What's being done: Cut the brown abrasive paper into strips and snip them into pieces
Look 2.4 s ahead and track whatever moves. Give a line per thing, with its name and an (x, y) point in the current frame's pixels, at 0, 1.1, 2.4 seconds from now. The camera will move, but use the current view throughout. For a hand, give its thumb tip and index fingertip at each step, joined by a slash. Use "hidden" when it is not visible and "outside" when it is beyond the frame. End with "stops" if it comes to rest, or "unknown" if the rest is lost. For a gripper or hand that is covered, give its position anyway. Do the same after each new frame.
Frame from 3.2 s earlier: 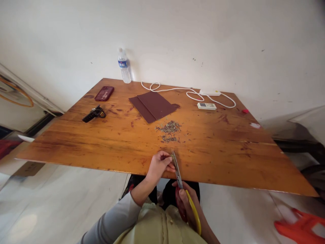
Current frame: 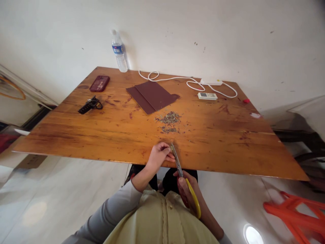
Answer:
scissors with red and yellow handles: (181, 175) (184, 172) (181, 122)
small strip of abrasive paper: (171, 148) (165, 144) (171, 123)
left hand: (174, 148)/(170, 150) (166, 143)/(162, 146) (172, 124)/(170, 126)
right hand: (179, 176)/(173, 177) (187, 174)/(175, 174) (171, 123)/(173, 123)

